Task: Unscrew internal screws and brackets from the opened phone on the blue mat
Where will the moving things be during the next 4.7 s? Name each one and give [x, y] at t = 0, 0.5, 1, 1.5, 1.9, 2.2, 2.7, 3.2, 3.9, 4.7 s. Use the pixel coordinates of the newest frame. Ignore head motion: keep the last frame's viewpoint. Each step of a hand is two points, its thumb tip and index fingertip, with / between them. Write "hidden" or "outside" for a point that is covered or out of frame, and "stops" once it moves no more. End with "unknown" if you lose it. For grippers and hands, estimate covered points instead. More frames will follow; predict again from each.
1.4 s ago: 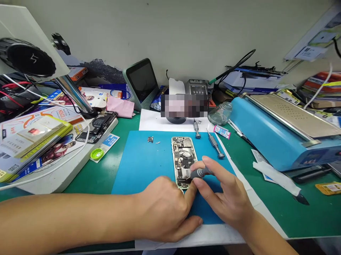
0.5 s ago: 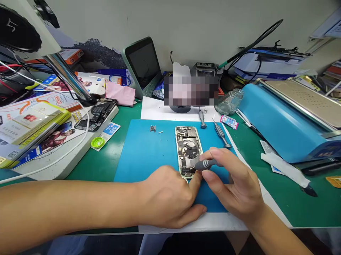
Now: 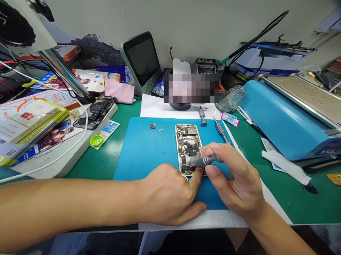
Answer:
grey precision screwdriver: [204, 161] [205, 160] [206, 160] [253, 145] [248, 144] [248, 143] [249, 144] [247, 144] [255, 143] [237, 148]
left hand: [205, 205]/[196, 178] [204, 204]/[196, 178] [204, 204]/[196, 178] [202, 205]/[199, 170] [202, 202]/[200, 171] [201, 200]/[200, 172] [202, 195]/[202, 168] [202, 195]/[201, 169] [201, 171]/[203, 168] [203, 165]/[205, 165]
right hand: [209, 165]/[213, 143] [207, 164]/[214, 140] [206, 164]/[214, 143] [244, 143]/[274, 121] [240, 142]/[256, 121] [240, 142]/[256, 121] [240, 142]/[257, 121] [239, 143]/[257, 121] [249, 141]/[277, 119] [234, 147]/[260, 122]

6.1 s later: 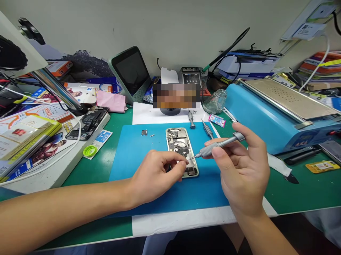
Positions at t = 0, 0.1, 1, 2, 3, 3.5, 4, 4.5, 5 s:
grey precision screwdriver: [216, 147] [216, 147] [215, 148] [216, 148] [237, 143] [229, 150] [214, 157] [210, 160] [208, 158]
left hand: [184, 163]/[188, 171] [184, 163]/[188, 172] [184, 162]/[186, 173] [185, 162]/[187, 172] [188, 177]/[196, 169] [193, 189]/[197, 178] stops
right hand: [213, 146]/[231, 122] [212, 146]/[232, 122] [212, 147]/[232, 124] [212, 148]/[231, 125] [232, 142]/[258, 118] [223, 151]/[243, 130] [208, 159]/[219, 137] [209, 166]/[215, 144] [209, 163]/[211, 141]

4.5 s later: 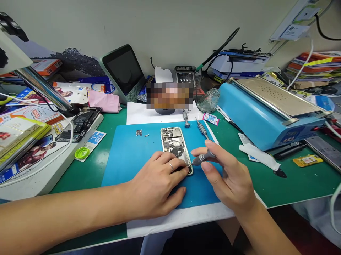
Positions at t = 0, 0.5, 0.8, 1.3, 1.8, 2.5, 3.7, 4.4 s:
grey precision screwdriver: [202, 158] [201, 156] [201, 156] [203, 154] [199, 160] [204, 161] [185, 100] [211, 124]
left hand: [186, 187]/[191, 174] [187, 187]/[191, 176] [186, 189]/[193, 175] [187, 189]/[194, 175] [186, 188]/[193, 174] [186, 188]/[192, 176] [190, 175]/[190, 168] [187, 187]/[192, 170]
right hand: [203, 164]/[207, 142] [202, 161]/[203, 139] [202, 159]/[203, 137] [201, 157]/[205, 134] [204, 166]/[202, 147] [196, 161]/[194, 144] [186, 97]/[175, 82] [217, 115]/[208, 137]

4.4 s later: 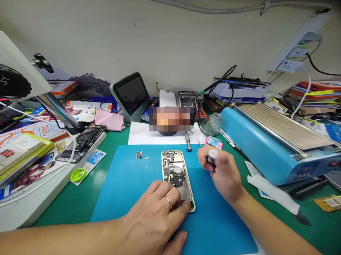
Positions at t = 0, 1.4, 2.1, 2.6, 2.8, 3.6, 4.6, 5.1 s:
grey precision screwdriver: [212, 157] [220, 158] [223, 167] [194, 148] [195, 148] [203, 147] [174, 192] [176, 191]
small metal bracket: [139, 154] [139, 154] [139, 154] [139, 154] [139, 154] hidden [167, 181] [168, 179]
left hand: [187, 229]/[192, 206] outside outside [184, 233]/[173, 239] [174, 196]/[167, 203] [134, 155]/[133, 157] [168, 185]/[162, 191] [169, 185]/[165, 194]
right hand: [217, 151]/[209, 168] [229, 146]/[216, 170] [205, 158]/[221, 178] [189, 156]/[185, 136] [191, 151]/[187, 132] [196, 152]/[194, 133] [174, 183]/[161, 179] [171, 188]/[163, 187]

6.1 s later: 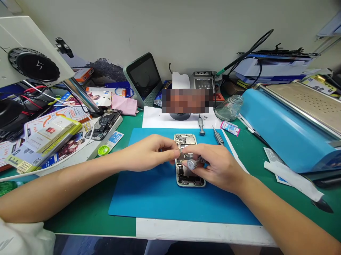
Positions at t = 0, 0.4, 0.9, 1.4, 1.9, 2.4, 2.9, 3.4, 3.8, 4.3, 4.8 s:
grey precision screwdriver: [194, 164] [195, 164] [195, 163] [196, 165] [190, 168] [189, 169] [188, 168] [189, 168] [190, 169] [191, 171] [192, 174]
small metal bracket: [183, 156] [183, 156] [184, 155] [183, 161] [181, 168] stops
left hand: [182, 153]/[174, 163] [183, 154]/[175, 164] [182, 153]/[175, 163] [175, 154]/[169, 161] [171, 161]/[162, 164] [171, 160]/[162, 163] [172, 159]/[162, 164] [175, 172]/[169, 174] [172, 180]/[174, 174] stops
right hand: [189, 158]/[181, 154] [191, 157]/[176, 152] [190, 157]/[180, 154] [192, 164]/[184, 159] [188, 169]/[182, 168] [187, 170]/[182, 169] [184, 173]/[186, 174] [189, 169]/[187, 172] [190, 167]/[186, 171] [191, 170]/[187, 176] [193, 173]/[186, 178]

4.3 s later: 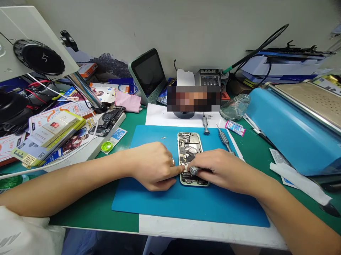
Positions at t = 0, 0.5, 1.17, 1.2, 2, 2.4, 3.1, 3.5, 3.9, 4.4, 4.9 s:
grey precision screwdriver: [194, 171] [196, 173] [194, 172] [194, 172] [194, 170] [215, 149] [235, 130] [236, 130] [219, 130] [217, 130] [210, 127]
left hand: [174, 178]/[176, 174] [175, 177]/[176, 173] [182, 180]/[182, 170] [182, 181]/[182, 171] [183, 190]/[185, 174] [181, 190]/[183, 170] [180, 192]/[185, 172] [179, 193]/[186, 174] stops
right hand: [195, 169]/[191, 175] [196, 172]/[189, 177] [197, 170]/[189, 174] [198, 170]/[189, 174] [193, 172]/[189, 174] [203, 151]/[203, 153] [224, 128]/[214, 131] [225, 124]/[215, 117] [213, 132]/[208, 123] [208, 133]/[206, 125] [209, 137]/[203, 130]

